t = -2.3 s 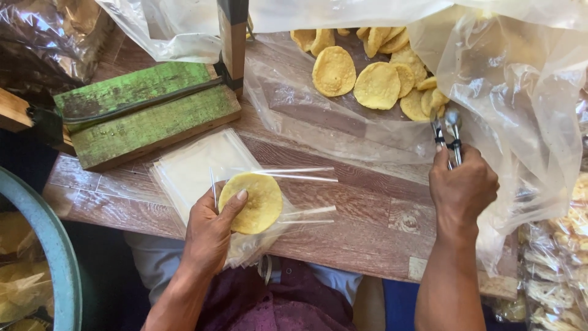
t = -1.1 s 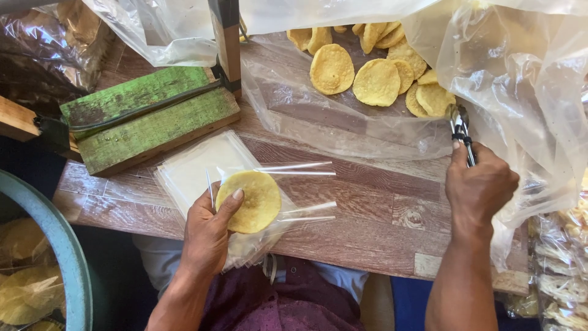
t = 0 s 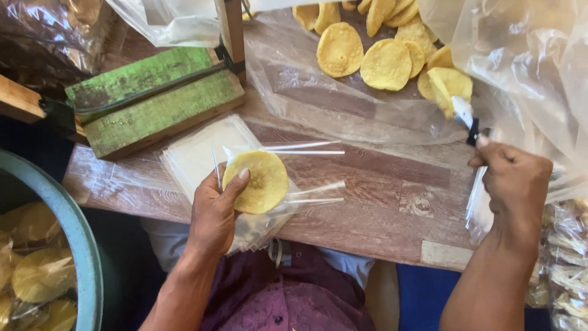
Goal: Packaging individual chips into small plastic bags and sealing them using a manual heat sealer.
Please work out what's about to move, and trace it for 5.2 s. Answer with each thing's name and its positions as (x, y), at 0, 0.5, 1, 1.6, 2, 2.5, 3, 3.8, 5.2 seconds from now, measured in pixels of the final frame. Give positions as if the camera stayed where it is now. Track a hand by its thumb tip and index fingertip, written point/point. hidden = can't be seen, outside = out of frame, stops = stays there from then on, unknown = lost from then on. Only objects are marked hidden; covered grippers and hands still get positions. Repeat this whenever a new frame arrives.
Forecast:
metal tongs: (472, 129) (426, 188) (417, 189) (423, 194) (420, 196) (416, 206) (412, 209) (396, 215) (382, 204)
small clear plastic bag with chips: (271, 180) (264, 174) (262, 179) (260, 177) (260, 181) (254, 177) (252, 178) (254, 183) (255, 182)
bubbly yellow chip with folded edge: (450, 90) (372, 158) (360, 163) (363, 166) (361, 168) (353, 178) (349, 185) (336, 193) (318, 188)
left hand: (246, 176)/(250, 167) (228, 164)/(234, 152) (214, 162)/(233, 156) (205, 160)/(227, 158) (201, 161)/(227, 163) (191, 160)/(219, 155) (183, 165)/(209, 156) (190, 169)/(215, 159) (220, 170)/(219, 156)
right hand: (480, 141)/(472, 161) (438, 204)/(441, 186) (425, 208)/(431, 185) (434, 212)/(442, 191) (430, 215)/(441, 193) (425, 224)/(432, 201) (424, 229)/(429, 204) (415, 233)/(406, 212) (394, 222)/(396, 196)

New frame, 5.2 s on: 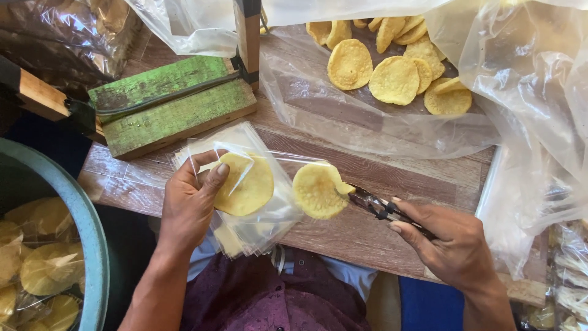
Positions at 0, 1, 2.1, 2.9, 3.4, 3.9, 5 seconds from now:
metal tongs: (383, 210) (364, 201) (428, 152) (395, 62) (394, 55) (410, 67) (470, 122)
small clear plastic bag with chips: (259, 182) (284, 183) (256, 172) (269, 192) (272, 195) (274, 197) (271, 200)
bubbly yellow chip with folded edge: (321, 190) (299, 184) (242, 173) (255, 194) (259, 197) (261, 199) (258, 203)
left hand: (226, 168)/(225, 155) (243, 156)/(268, 165) (220, 165)/(241, 160) (240, 183)/(257, 178) (241, 189)/(262, 181) (244, 189)/(263, 179) (240, 191)/(260, 183)
right hand: (394, 228)/(397, 203) (388, 210)/(382, 204) (431, 174)/(441, 151) (392, 76)/(405, 71) (390, 68)/(407, 65) (404, 78)/(422, 73) (470, 129)/(487, 119)

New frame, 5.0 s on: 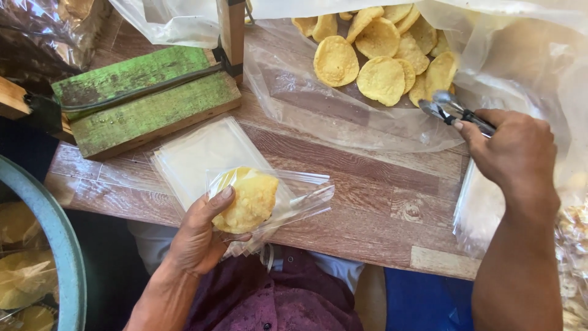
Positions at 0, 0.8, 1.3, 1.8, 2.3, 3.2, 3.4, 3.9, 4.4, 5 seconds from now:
metal tongs: (457, 114) (452, 122) (435, 106) (424, 100) (470, 102) (437, 112) (471, 109) (429, 114) (425, 107) (414, 113)
small clear plastic bag with chips: (263, 198) (258, 194) (260, 192) (260, 194) (256, 180) (259, 176) (258, 178) (263, 180) (261, 182) (250, 177)
bubbly yellow chip with folded edge: (249, 201) (240, 197) (241, 198) (243, 198) (241, 186) (248, 183) (245, 184) (250, 185) (251, 187) (236, 185)
small round yellow chip: (407, 75) (407, 75) (407, 75) (402, 70) (436, 65) (374, 77) stops
oval yellow chip: (442, 74) (442, 74) (442, 74) (442, 74) (472, 70) (400, 107) stops
left hand: (230, 190)/(250, 180) (220, 189)/(243, 176) (222, 188)/(245, 176) (225, 189)/(247, 177) (220, 185)/(237, 163) (236, 197)/(235, 161) (232, 196)/(233, 166) (237, 196)/(240, 165) (239, 198)/(243, 166) (207, 188)/(227, 159)
right hand: (458, 121)/(473, 111) (450, 133)/(469, 120) (438, 116)/(444, 110) (432, 106)/(433, 110) (473, 114)/(487, 105) (439, 124)/(451, 110) (465, 125)/(485, 107) (445, 110)/(441, 138) (439, 102)/(437, 128) (432, 121)/(429, 133)

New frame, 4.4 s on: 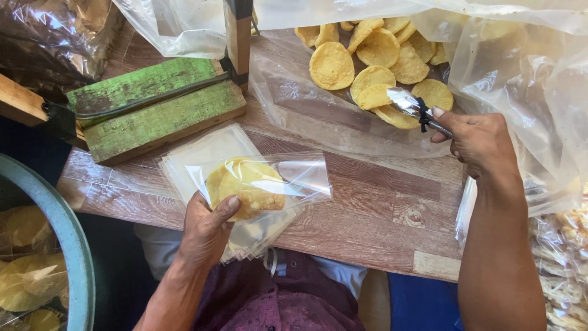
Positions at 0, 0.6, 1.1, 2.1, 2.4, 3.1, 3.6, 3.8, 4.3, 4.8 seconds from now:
metal tongs: (421, 113) (409, 118) (395, 162) (355, 167) (351, 173) (332, 186) (377, 154) (354, 171) (332, 153) (332, 153)
small clear plastic bag with chips: (261, 185) (250, 180) (250, 177) (246, 180) (250, 172) (258, 189) (236, 167) (233, 168) (255, 166) (296, 173)
bubbly yellow chip with folded edge: (251, 190) (236, 188) (231, 190) (232, 188) (237, 180) (248, 195) (220, 179) (217, 184) (243, 184) (289, 189)
round yellow chip: (375, 97) (362, 91) (318, 139) (261, 164) (273, 165) (266, 179) (245, 153) (242, 153) (267, 152) (309, 159)
left hand: (239, 200)/(244, 170) (209, 190)/(229, 163) (207, 173)/(241, 173) (206, 185)/(230, 161) (214, 198)/(210, 158) (242, 212)/(230, 166) (211, 189)/(214, 158) (203, 182)/(213, 158) (233, 195)/(234, 157) (242, 198)/(236, 162)
right hand: (434, 108)/(432, 133) (427, 126)/(424, 138) (409, 183)/(420, 160) (375, 184)/(379, 162) (371, 181)/(369, 172) (350, 193)/(343, 181) (391, 175)/(390, 160) (359, 185)/(368, 171) (321, 181)/(324, 157) (358, 157)/(363, 155)

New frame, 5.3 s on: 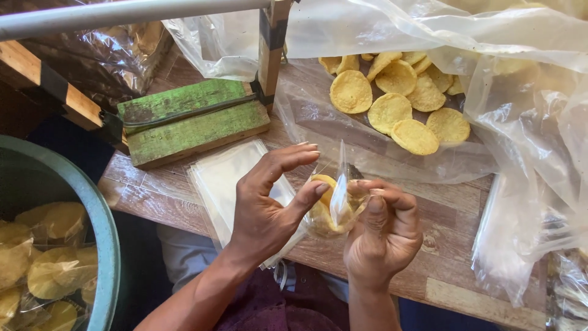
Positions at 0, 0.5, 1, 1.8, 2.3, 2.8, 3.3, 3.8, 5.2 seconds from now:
small clear plastic bag with chips: (331, 202) (321, 199) (318, 202) (319, 194) (322, 193) (310, 201) (305, 194) (300, 184) (172, 113)
bubbly yellow chip with folded edge: (322, 213) (315, 210) (313, 216) (314, 208) (320, 207) (304, 211) (299, 200) (299, 191) (181, 132)
round yellow chip: (331, 193) (323, 198) (316, 195) (316, 193) (326, 192) (311, 194) (307, 190) (303, 181) (160, 100)
left hand: (324, 183)/(315, 155) (302, 167)/(303, 165) (288, 162)/(288, 162) (344, 236)/(310, 147) (293, 169)/(293, 145) (281, 167)/(286, 169) (280, 174)/(284, 154) (272, 175)/(273, 153) (91, 69)/(104, 84)
right hand: (374, 199)/(379, 197) (373, 198)/(376, 196) (379, 179)/(380, 180) (374, 166)/(392, 159) (375, 173)/(392, 166) (364, 177)/(357, 186) (343, 186)/(350, 167) (332, 190)/(341, 169) (224, 63)/(221, 64)

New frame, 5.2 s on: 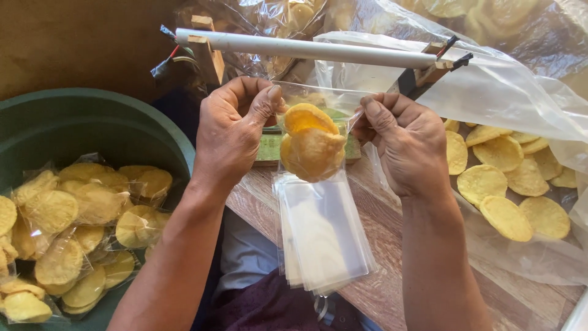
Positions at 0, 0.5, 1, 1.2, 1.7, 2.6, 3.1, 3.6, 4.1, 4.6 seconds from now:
small clear plastic bag with chips: (314, 134) (315, 123) (316, 115) (315, 116) (315, 115) (317, 115) (316, 120) (343, 153) (340, 207) (356, 232)
bubbly yellow chip with folded edge: (315, 152) (317, 139) (316, 130) (316, 130) (315, 130) (318, 130) (315, 135) (342, 167) (345, 199) (349, 239)
round yellow chip: (310, 121) (311, 109) (310, 101) (310, 101) (309, 100) (310, 99) (309, 107) (339, 146) (347, 180) (358, 221)
left hand: (278, 88)/(280, 100) (276, 78)/(280, 86) (273, 70)/(278, 73) (272, 70)/(276, 74) (272, 70)/(275, 73) (273, 70)/(276, 73) (269, 79)/(273, 81) (306, 119)/(307, 115) (357, 188)/(350, 196) (341, 193)/(340, 202)
right hand: (369, 105)/(363, 105) (372, 88)/(367, 93) (371, 79)/(367, 83) (370, 79)/(366, 83) (370, 77)/(366, 82) (371, 76)/(368, 79) (367, 84)/(363, 88) (402, 127)/(395, 127) (374, 203)/(374, 185) (445, 224)/(442, 222)

